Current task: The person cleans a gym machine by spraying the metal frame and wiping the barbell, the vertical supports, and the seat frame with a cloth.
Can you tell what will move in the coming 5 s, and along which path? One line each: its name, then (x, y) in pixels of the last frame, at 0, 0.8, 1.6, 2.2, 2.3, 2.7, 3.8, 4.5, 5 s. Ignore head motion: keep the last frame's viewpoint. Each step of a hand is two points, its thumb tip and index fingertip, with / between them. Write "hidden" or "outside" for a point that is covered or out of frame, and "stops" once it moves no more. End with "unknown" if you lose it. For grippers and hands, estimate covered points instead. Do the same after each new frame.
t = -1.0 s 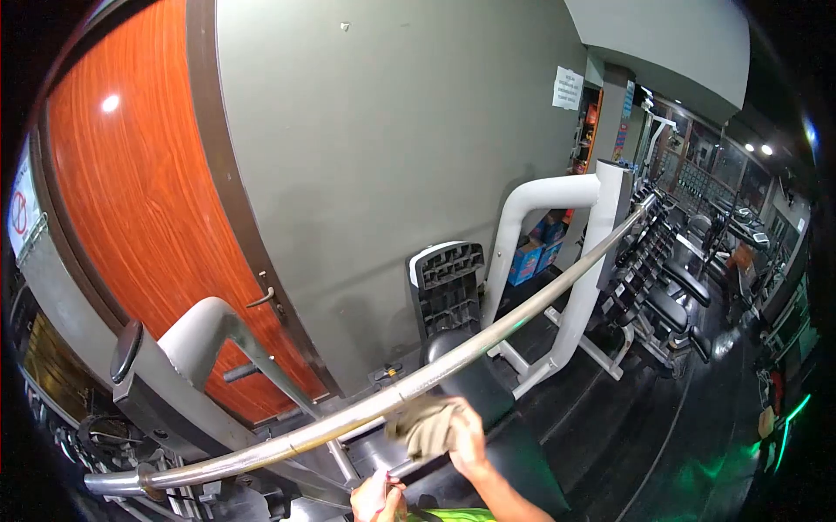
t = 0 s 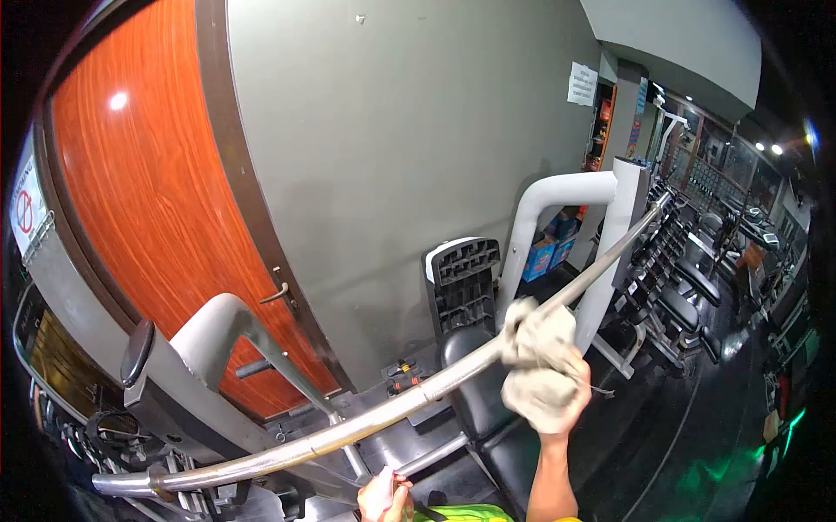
beige cleaning cloth: (539, 363) (451, 369) (463, 425) (459, 370) (433, 387) (482, 364) (481, 343) (479, 367) (483, 353)
small pink and white spray bottle: (383, 491) (394, 489) (404, 482) (385, 488) (387, 487) (379, 490) (381, 491) (382, 498) (384, 498)
left hand: (406, 488)/(392, 468) (414, 485)/(407, 470) (422, 477)/(413, 456) (402, 486)/(391, 469) (404, 485)/(394, 468) (395, 487)/(383, 468) (399, 490)/(391, 474) stops
right hand: (536, 381)/(545, 354) (459, 396)/(443, 381) (472, 420)/(468, 404) (447, 402)/(447, 385) (416, 428)/(412, 414) (494, 371)/(486, 355) (475, 358)/(468, 341) (490, 346)/(482, 348) (511, 353)/(489, 342)

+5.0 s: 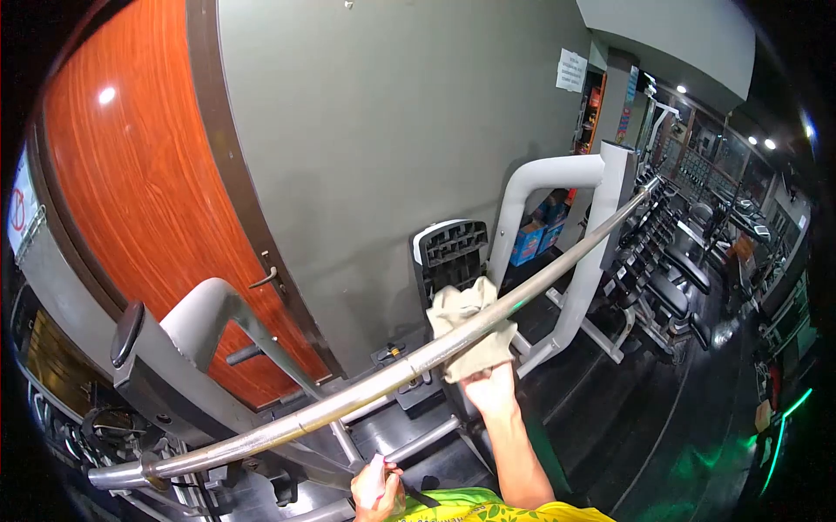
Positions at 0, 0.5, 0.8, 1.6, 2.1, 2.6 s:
beige cleaning cloth: (470, 329) (481, 308) (468, 320) (524, 343) (464, 408) (501, 438)
small pink and white spray bottle: (375, 479) (383, 474) (386, 476) (385, 486) (398, 479) (386, 462)
left hand: (393, 476)/(381, 456) (400, 469)/(392, 451) (403, 475)/(394, 455) (403, 482)/(395, 462) (416, 479)/(413, 456) (416, 472)/(401, 447)
right hand: (498, 328)/(475, 318) (483, 336)/(483, 314) (468, 327)/(461, 307) (508, 356)/(524, 332) (482, 401)/(473, 389) (530, 430)/(505, 412)

